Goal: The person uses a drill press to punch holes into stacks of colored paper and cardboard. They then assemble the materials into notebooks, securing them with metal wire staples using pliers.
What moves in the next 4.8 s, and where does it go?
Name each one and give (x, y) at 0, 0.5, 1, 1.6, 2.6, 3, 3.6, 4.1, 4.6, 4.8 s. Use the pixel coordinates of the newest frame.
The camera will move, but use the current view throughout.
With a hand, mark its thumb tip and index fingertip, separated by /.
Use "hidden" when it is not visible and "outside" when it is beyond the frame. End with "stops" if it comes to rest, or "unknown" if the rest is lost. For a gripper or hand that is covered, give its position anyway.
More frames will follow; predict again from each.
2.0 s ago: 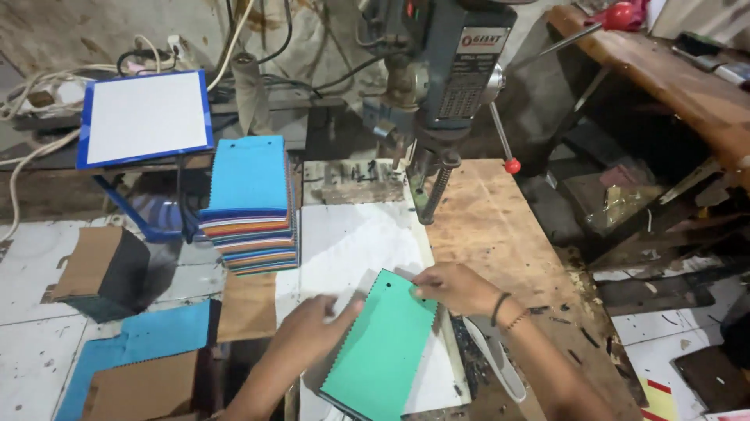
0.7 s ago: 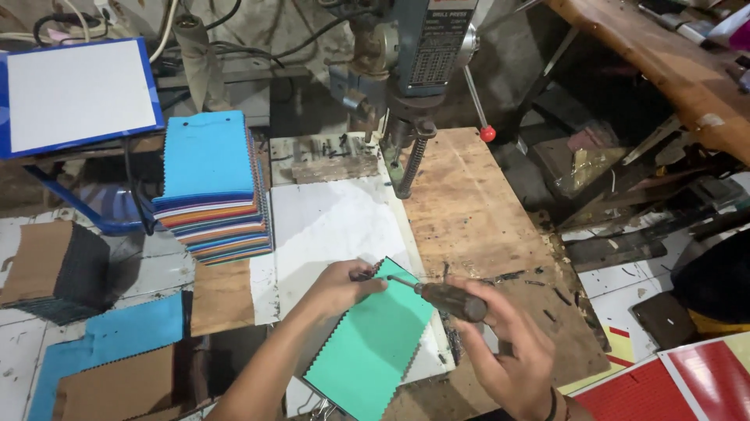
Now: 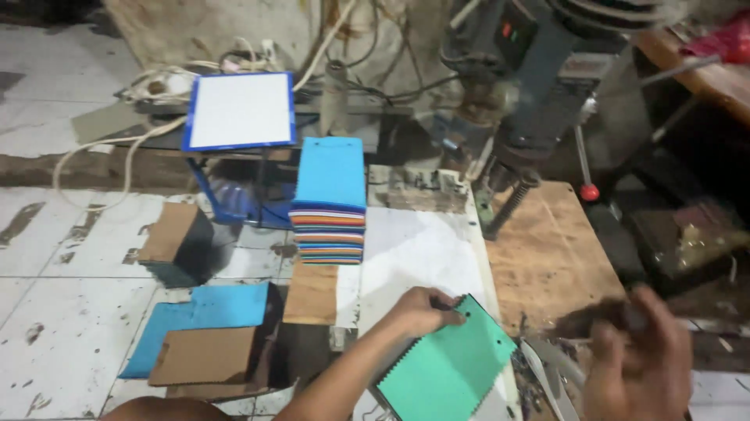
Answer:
swatch stack with green and blue faces: (449, 365) (446, 356) (448, 362) (453, 371) (439, 340) (443, 331) (452, 338) (452, 338) (445, 341) (446, 331)
brown-handled screwdriver: (627, 318) hidden hidden hidden (509, 302) stops
black binder clip: hidden hidden hidden hidden hidden (442, 411) (448, 420) (534, 415) (527, 368) hidden
left hand: (464, 319)/(455, 307) (460, 319)/(452, 307) (459, 321)/(455, 308) (441, 387)/(443, 340) (423, 348)/(410, 305) (426, 354)/(421, 322) (482, 364)/(486, 320) (482, 361)/(482, 317) (428, 349)/(406, 356) (436, 337)/(412, 347)
right hand: (604, 324)/(641, 293) (489, 289)/(483, 278) (460, 318)/(448, 308) (478, 326)/(466, 306) (499, 328)/(506, 303) (471, 323)/(486, 293) (444, 406)/outside outside/(518, 414) (467, 354)/(481, 372) (463, 341)/(490, 354)

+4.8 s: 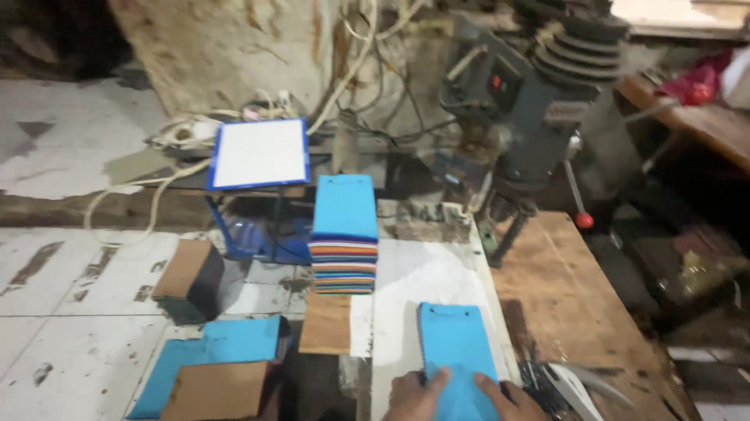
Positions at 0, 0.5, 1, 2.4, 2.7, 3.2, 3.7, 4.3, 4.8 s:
swatch stack with green and blue faces: (458, 360) (454, 365) (436, 308) (334, 191) (335, 193) (343, 193) (338, 199) (278, 256) outside
tall multicolored swatch stack: (345, 236) (345, 236) (345, 236) (345, 236) (345, 236) (348, 242) (345, 245) (271, 290) outside
left hand: (449, 366)/(425, 379) (441, 350)/(411, 366) (421, 299)/(399, 292) (320, 188)/(319, 202) (317, 191)/(309, 202) (296, 226)/(337, 239) (303, 225)/(327, 235) (162, 343)/(199, 332) outside
right hand: (475, 371)/(503, 385) outside/(460, 374) (449, 315)/(454, 303) (358, 201)/(367, 211) (355, 203)/(365, 211) (379, 219)/(365, 227) (393, 242)/(381, 236) (375, 245)/(361, 250) (240, 414)/(236, 409)

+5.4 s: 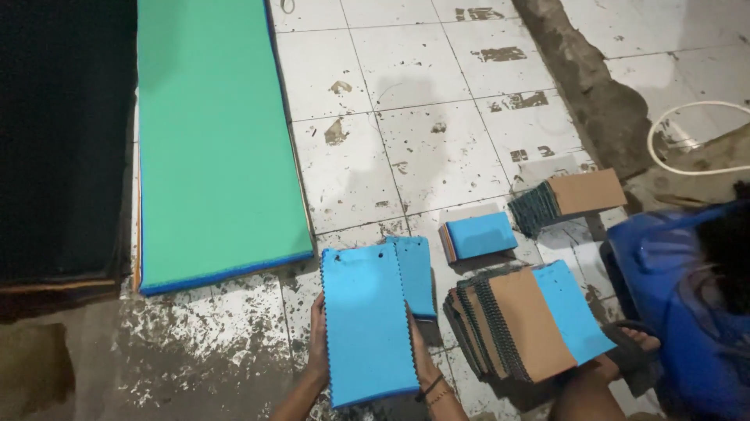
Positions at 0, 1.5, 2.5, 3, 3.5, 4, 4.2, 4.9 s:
swatch stack with green and blue faces: (368, 324) (412, 303) (412, 303) (412, 303) hidden hidden hidden hidden
tall multicolored swatch stack: (368, 333) (417, 313) (417, 313) (417, 313) hidden hidden hidden hidden
brown-topped swatch bundle: (530, 323) (525, 312) (563, 336) outside outside outside outside outside
left hand: (319, 317)/(321, 292) (373, 319)/(349, 289) (580, 330)/(575, 304) outside/(699, 406) outside outside outside outside
right hand: (413, 314)/(407, 299) (546, 304)/(545, 291) (578, 335)/(580, 314) outside outside outside outside outside

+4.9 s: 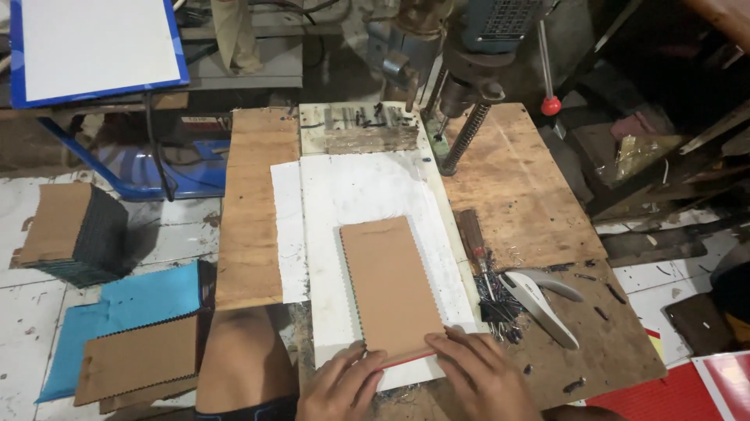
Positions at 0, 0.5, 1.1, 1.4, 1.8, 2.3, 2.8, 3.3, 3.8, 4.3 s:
brown-topped swatch bundle: (391, 290) (395, 292) (391, 275) (393, 277) (389, 271) (383, 264) (383, 267) (380, 264) (395, 276) (397, 268)
gray and white plier stapler: (540, 302) (532, 292) (417, 246) (407, 246) (404, 243) (395, 242) stops
left hand: (377, 369)/(380, 354) (381, 366)/(393, 359) (382, 273)/(377, 269) (369, 226)/(366, 224) (368, 228)/(362, 232) (367, 223)/(361, 230) (364, 222)/(357, 230) (362, 218)/(359, 226) (365, 226)/(366, 229) (366, 224)/(365, 227)
right hand: (440, 363)/(430, 337) (545, 274)/(538, 273) (410, 255)/(402, 223) (404, 252)/(396, 223) (399, 245)/(393, 218) (399, 244)/(389, 216) (405, 245)/(383, 214) (400, 246)/(386, 213) (397, 251)/(386, 219) (389, 246)/(381, 216)

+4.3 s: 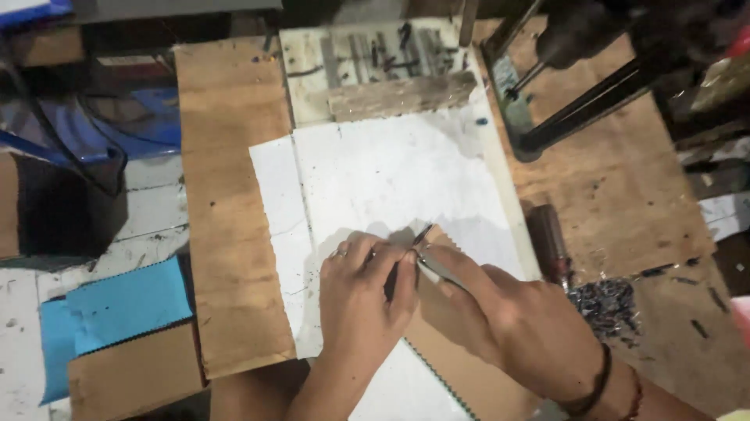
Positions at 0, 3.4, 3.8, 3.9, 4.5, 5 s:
brown-topped swatch bundle: (463, 333) (457, 301) (471, 298) (475, 294) hidden hidden
gray and white plier stapler: (448, 276) (703, 390) stops
left hand: (407, 257)/(406, 259) (411, 266)/(399, 262) (399, 274)/(397, 270) (397, 279)/(396, 265) outside (107, 389)/(56, 389)

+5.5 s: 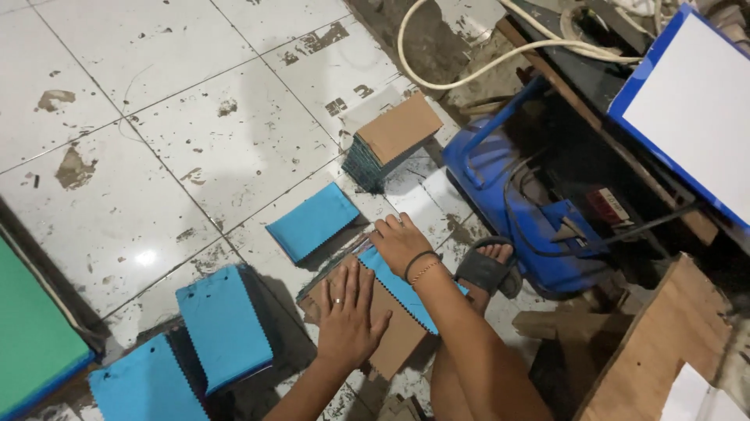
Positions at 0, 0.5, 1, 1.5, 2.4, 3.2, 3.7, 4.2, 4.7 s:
blue-topped swatch bundle: (408, 284) (423, 286) (543, 363) outside outside outside outside outside outside
left hand: (392, 313)/(372, 268) (402, 319)/(373, 269) (533, 414)/(511, 345) outside outside outside outside outside outside
right hand: (391, 250)/(372, 234) (430, 258)/(424, 260) outside unknown

